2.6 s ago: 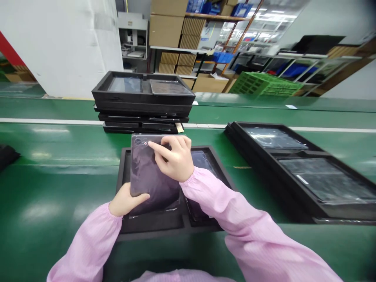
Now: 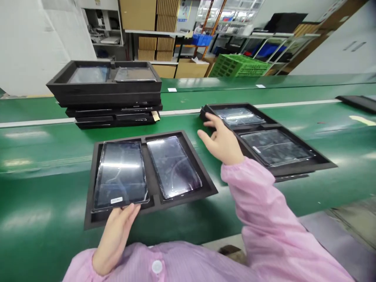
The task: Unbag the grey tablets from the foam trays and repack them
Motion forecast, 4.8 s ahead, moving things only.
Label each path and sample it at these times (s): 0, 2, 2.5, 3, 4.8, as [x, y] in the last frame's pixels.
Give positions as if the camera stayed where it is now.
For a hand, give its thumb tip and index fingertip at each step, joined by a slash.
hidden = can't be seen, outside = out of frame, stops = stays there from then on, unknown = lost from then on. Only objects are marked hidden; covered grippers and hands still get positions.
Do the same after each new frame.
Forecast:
right hand: [198, 132]/[205, 116] [305, 157]/[336, 155] [179, 148]/[178, 141] [134, 152]/[137, 149] unknown

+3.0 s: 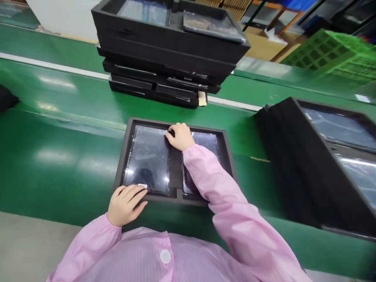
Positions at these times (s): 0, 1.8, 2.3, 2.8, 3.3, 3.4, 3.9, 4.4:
clear screen film with label: [203, 157] [203, 157] [203, 157] [203, 157] [200, 164] [200, 164] [231, 172] [224, 241]
left hand: [142, 198]/[148, 191] [141, 195]/[146, 192] [167, 196]/[163, 178] [197, 206]/[199, 193] [196, 206]/[197, 197] [196, 206]/[197, 199] [195, 207]/[198, 203] [193, 207]/[198, 203]

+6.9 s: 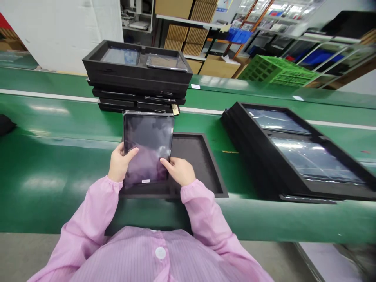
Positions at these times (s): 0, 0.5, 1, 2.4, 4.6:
grey tablet in clear film: [148, 153] [159, 148] [161, 154] [184, 164] [159, 145]
grey tablet in clear film: [148, 149] [160, 158] [155, 157] [177, 164] [154, 145]
clear screen film with label: [148, 149] [160, 161] hidden hidden hidden
left hand: [138, 148]/[134, 144] [135, 154]/[132, 152] unknown
right hand: [161, 159]/[171, 168] [167, 162]/[168, 165] [154, 187]/[164, 161] [166, 180]/[188, 180] [164, 202]/[171, 190]

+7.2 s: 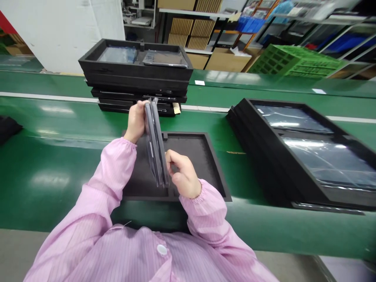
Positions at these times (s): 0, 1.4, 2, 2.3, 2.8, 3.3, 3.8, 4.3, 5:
grey tablet in clear film: [159, 143] [145, 156] [153, 149] [152, 150] [153, 149] [162, 163] [160, 171] [157, 173] [158, 177]
grey tablet in clear film: [152, 144] [139, 156] [146, 150] [146, 150] [147, 149] [152, 163] [152, 171] [149, 173] [151, 176]
right hand: [166, 174]/[171, 173] [142, 200]/[153, 187] [142, 202]/[153, 185] [144, 202]/[156, 187] [154, 208]/[159, 187] [159, 154]/[165, 125] [158, 163]/[163, 122] [158, 155]/[162, 125] [163, 148]/[165, 131]

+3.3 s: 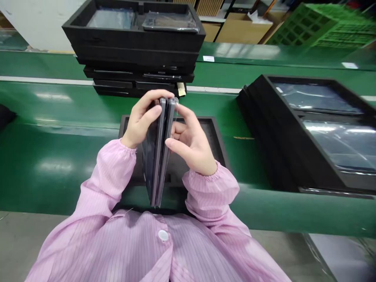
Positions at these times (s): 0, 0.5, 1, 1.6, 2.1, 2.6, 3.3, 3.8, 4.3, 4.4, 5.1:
grey tablet in clear film: [166, 150] [164, 159] [161, 162] [162, 165] [141, 164] [156, 157] [152, 175] [146, 170] [151, 148] [150, 154] [146, 142]
grey tablet in clear film: [156, 150] [156, 159] [153, 161] [154, 165] [132, 162] [152, 150] [151, 161] [145, 158] [158, 131] [158, 130] [143, 137]
clear plastic back film: hidden hidden hidden hidden hidden hidden hidden hidden [158, 131] [158, 131] [136, 134]
left hand: [160, 109]/[169, 98] [169, 157]/[176, 112] [167, 148]/[175, 113] [172, 139]/[178, 116] [126, 199]/[140, 153] [139, 177]/[140, 152] [136, 160]/[143, 155] [131, 158]/[139, 152] [145, 159]/[144, 155] [146, 159]/[145, 155] [142, 155]/[143, 152]
right hand: [163, 139]/[170, 105] [162, 150]/[168, 101] [162, 141]/[167, 105] [168, 133]/[170, 113] [147, 140]/[145, 130] [158, 145]/[161, 139] [171, 148]/[171, 150] [164, 149]/[169, 149] [168, 136]/[172, 135] [169, 135]/[172, 133] [149, 147]/[147, 150]

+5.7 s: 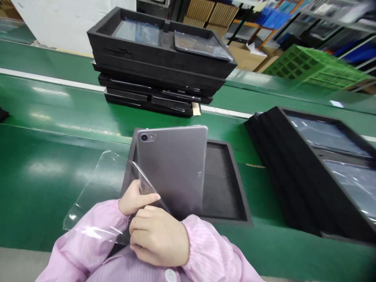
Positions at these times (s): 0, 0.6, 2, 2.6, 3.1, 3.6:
grey tablet in clear film: [172, 175] [156, 163] [160, 170] [159, 174] [163, 174] [165, 165]
grey tablet in clear film: [172, 171] [161, 162] [237, 172] [257, 176] [220, 177] [220, 177]
clear plastic back film: [109, 200] [163, 155] [232, 167] hidden hidden hidden
left hand: [162, 195]/[162, 187] [153, 183]/[150, 173] [148, 182]/[146, 180] [144, 180]/[145, 179] [149, 192]/[147, 187] [152, 192]/[154, 184]
right hand: [128, 246]/[135, 244] [195, 183]/[196, 191] [253, 183]/[258, 190] [262, 187]/[265, 187] [202, 174]/[196, 178] [203, 176]/[199, 179]

